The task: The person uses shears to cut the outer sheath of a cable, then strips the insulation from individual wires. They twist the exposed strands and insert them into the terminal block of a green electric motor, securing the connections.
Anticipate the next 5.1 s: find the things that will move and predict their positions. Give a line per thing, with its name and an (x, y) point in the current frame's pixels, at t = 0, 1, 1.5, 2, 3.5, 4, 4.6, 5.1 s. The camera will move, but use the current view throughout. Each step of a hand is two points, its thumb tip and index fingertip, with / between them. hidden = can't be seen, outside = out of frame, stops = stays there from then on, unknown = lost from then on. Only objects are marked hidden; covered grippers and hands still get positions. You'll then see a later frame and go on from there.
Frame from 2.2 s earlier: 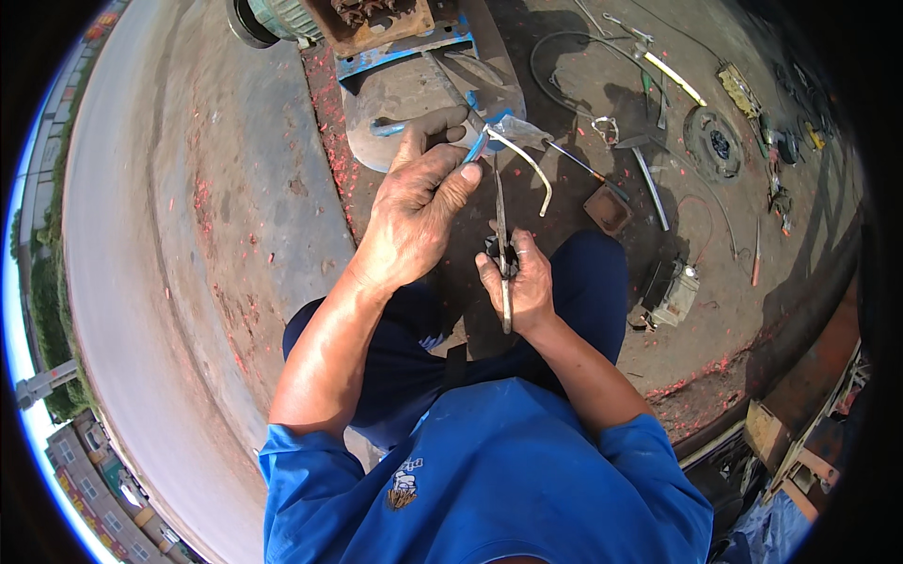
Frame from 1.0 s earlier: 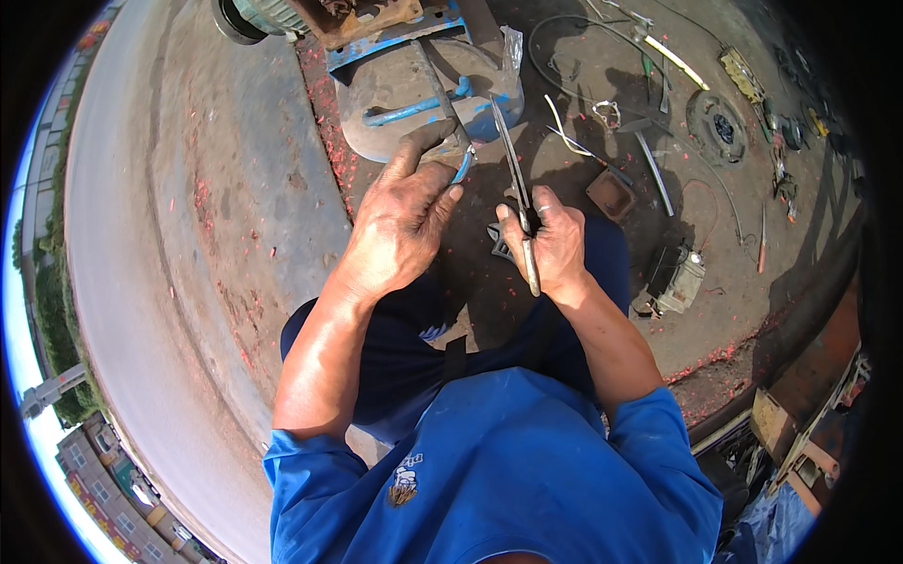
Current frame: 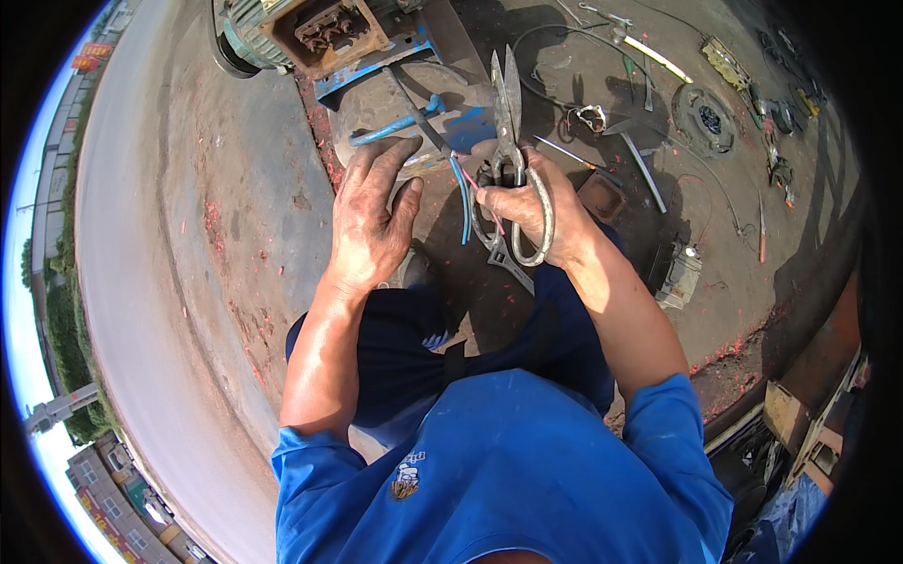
large metal shears: (509, 151) (504, 203) (507, 215) (544, 167) (535, 181) (506, 177) (543, 148) (528, 162)
black cable with coloured wires: (435, 138) (388, 135) (391, 137) (369, 140) (380, 129) (394, 133) stops
left hand: (416, 180)/(415, 144) (446, 167)/(445, 163) (479, 201)/(448, 178) (488, 197)/(430, 186) (452, 143)/(444, 147) (434, 142)/(438, 138) (468, 186)/(460, 169) (444, 165)/(444, 160)
right hand: (481, 194)/(475, 167) (501, 225)/(509, 192) (497, 242)/(501, 212) (510, 188)/(518, 177) (503, 213)/(510, 179) (467, 215)/(476, 175) (495, 170)/(517, 133) (481, 189)/(498, 141)

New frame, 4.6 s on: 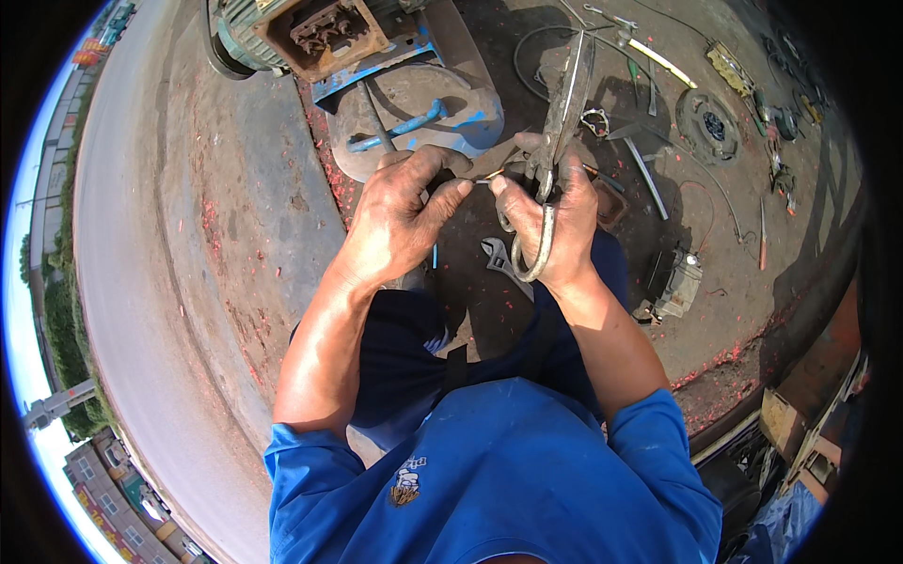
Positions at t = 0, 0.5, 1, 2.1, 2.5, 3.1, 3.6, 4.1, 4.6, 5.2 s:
large metal shears: (547, 158) (532, 172) (502, 200) (508, 199) (509, 215) (530, 186) (526, 179) (527, 190) (506, 204) (536, 197)
black cable with coloured wires: (392, 149) (389, 144) (381, 147) (377, 145) (378, 139) (392, 121) (400, 134) (383, 138) (374, 147) (382, 138)
left hand: (470, 196)/(462, 178) (445, 175)/(444, 170) (447, 171)/(437, 171) (444, 169)/(441, 164) (495, 191)/(437, 177) (403, 108)/(427, 132) (437, 185)/(440, 150) (416, 143)/(415, 152) (484, 187)/(431, 183) (442, 156)/(452, 150)
right hand: (498, 180)/(521, 141) (482, 200)/(501, 149) (506, 221)/(514, 187) (517, 224)/(518, 183) (496, 240)/(504, 217) (495, 215)/(506, 173) (472, 210)/(487, 171) (516, 221)/(525, 183) (501, 227)/(509, 202) (540, 217)/(540, 176)

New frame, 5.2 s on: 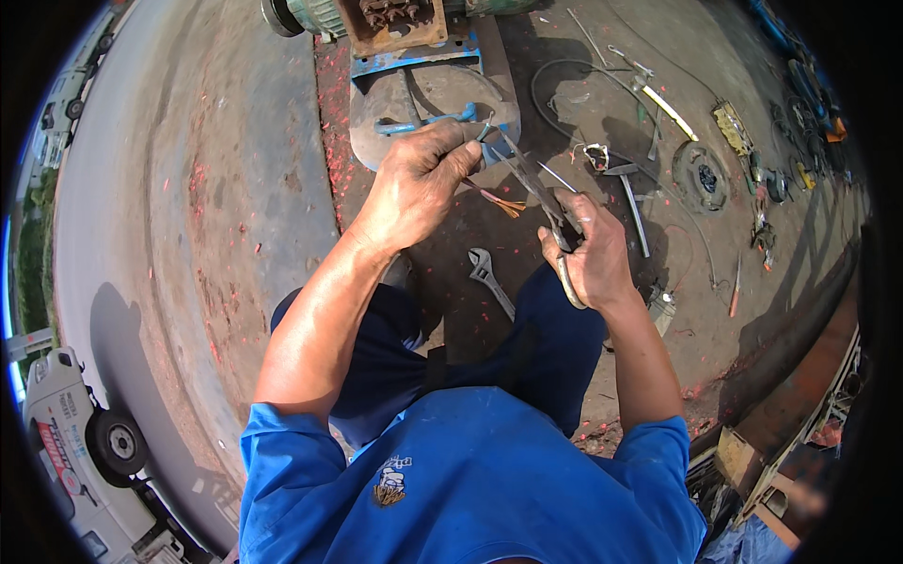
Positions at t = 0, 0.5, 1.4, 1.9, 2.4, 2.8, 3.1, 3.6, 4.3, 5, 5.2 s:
large metal shears: (550, 209) (540, 213) (537, 217) (495, 213) (499, 219) stops
black cable with coloured wires: (419, 124) (408, 120) (413, 112) (424, 117) (438, 135) (428, 113) (408, 123) (397, 134) (405, 147) (392, 149) (384, 144)
left hand: (474, 153)/(481, 151) (527, 185)/(466, 173) (430, 100)/(446, 97) (460, 122)/(457, 115) (463, 149)/(473, 124) (435, 127)/(431, 101) (440, 126)/(434, 114) (433, 139)/(442, 130) (433, 150)/(432, 138) (425, 149)/(422, 134) (414, 151)/(415, 138)
right hand: (546, 230)/(555, 192) (522, 235)/(528, 211) (520, 226)/(533, 216) (481, 221)/(491, 189) (479, 134)/(479, 127) (481, 86)/(479, 88) (459, 104)/(462, 87) (482, 135)/(462, 115) (460, 150)/(466, 131) (439, 127)/(451, 137) (434, 149)/(440, 124)

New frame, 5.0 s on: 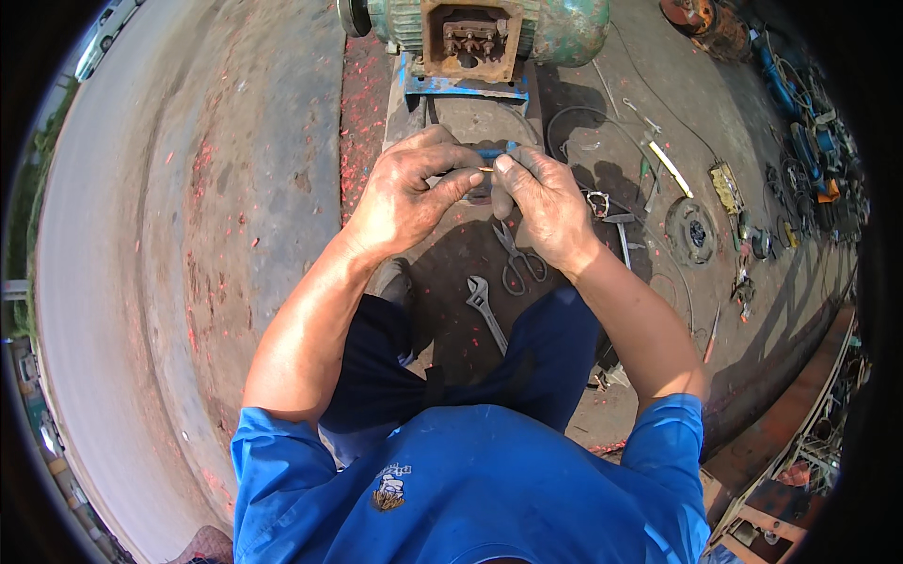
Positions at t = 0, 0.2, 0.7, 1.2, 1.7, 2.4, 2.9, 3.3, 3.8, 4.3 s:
black cable with coloured wires: (446, 172) (441, 166) (452, 159) (465, 126) (460, 98) (455, 102) (456, 89) (454, 91) (449, 91) (444, 94)
left hand: (479, 179)/(477, 164) (469, 178)/(469, 166) (473, 172)/(468, 161) (473, 144)/(464, 130) (433, 86)/(451, 65) (431, 74)/(434, 69) (433, 72)/(431, 69) (421, 65)/(406, 66) (434, 57)/(429, 63) (426, 50)/(424, 57)
right hand: (496, 161)/(498, 171) (487, 180)/(501, 159) (497, 121)/(493, 123) (472, 112)/(470, 112) (455, 92)/(456, 96) (450, 85)/(440, 85) (462, 99)/(471, 98) (459, 95)/(460, 97) (461, 112)/(456, 112) (462, 117)/(459, 111)

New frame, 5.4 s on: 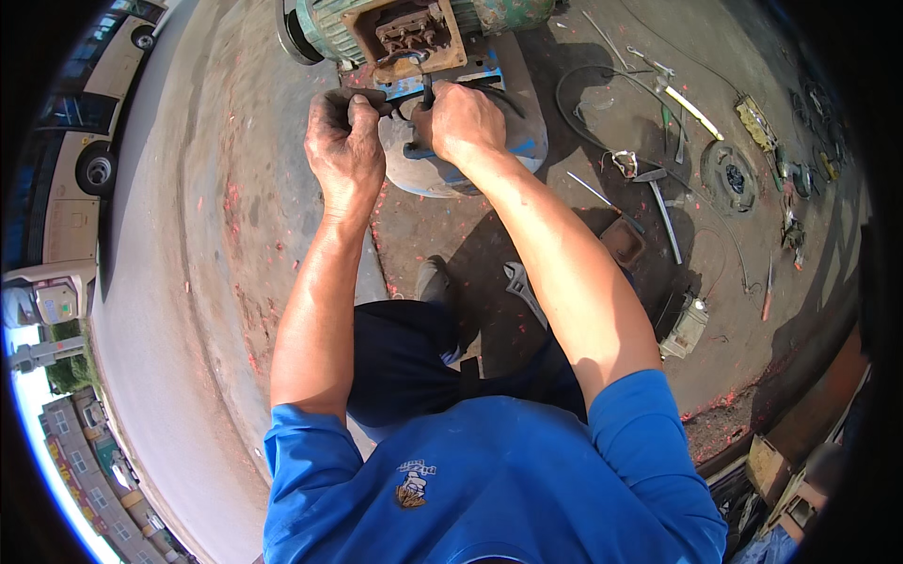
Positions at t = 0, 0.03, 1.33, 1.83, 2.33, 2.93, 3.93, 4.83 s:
black cable with coloured wires: (418, 99) (415, 98) (425, 106) (432, 97) (418, 104) (431, 97) (490, 135) (493, 115)
left hand: (362, 96)/(366, 97) (358, 94)/(364, 96) (407, 132)/(403, 120) (425, 128)/(414, 118) (384, 146)/(375, 145) (380, 130)/(380, 126) (442, 146)/(426, 117) (460, 144)/(441, 129)
right hand: (437, 109)/(438, 106) (436, 110)/(437, 107) (440, 102)/(452, 94) (431, 105)/(455, 99) (415, 123)/(435, 118) (423, 118)/(451, 116) (508, 148)/(536, 147) (515, 128)/(547, 116)

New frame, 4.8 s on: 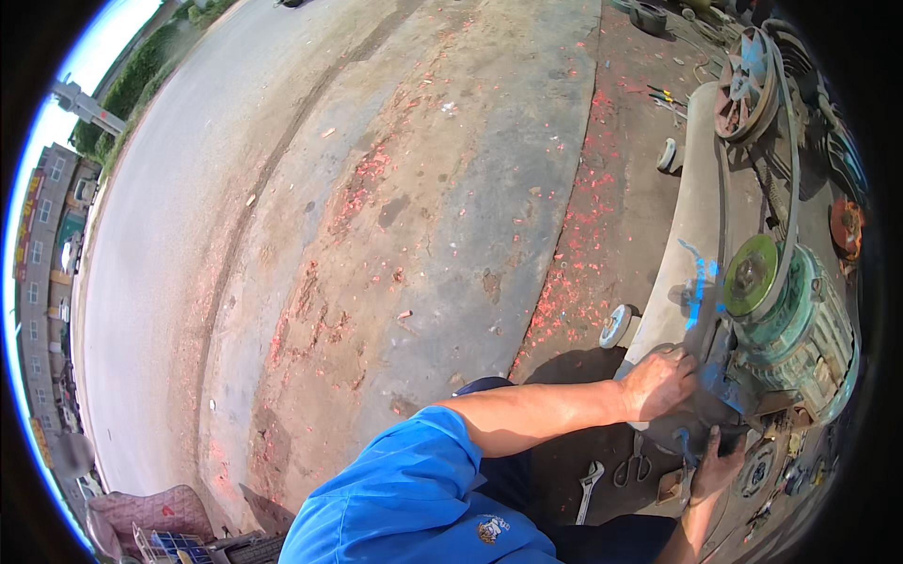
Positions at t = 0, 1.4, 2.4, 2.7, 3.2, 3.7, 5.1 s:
black cable with coloured wires: (713, 416) (683, 396) (716, 401) (716, 397) (734, 399) (729, 424) (718, 435)
left hand: (678, 418)/(678, 396) (664, 397)/(653, 372) (725, 405)/(745, 388) (722, 420)/(726, 414) (744, 418)/(747, 409) (717, 435)/(730, 432) (712, 428)/(734, 428)
right hand: (714, 438)/(730, 434) (686, 409)/(695, 412) (699, 406)/(703, 408) (693, 396)/(695, 400) (703, 407)/(707, 401) (734, 423)/(732, 413) (713, 445)/(720, 453)

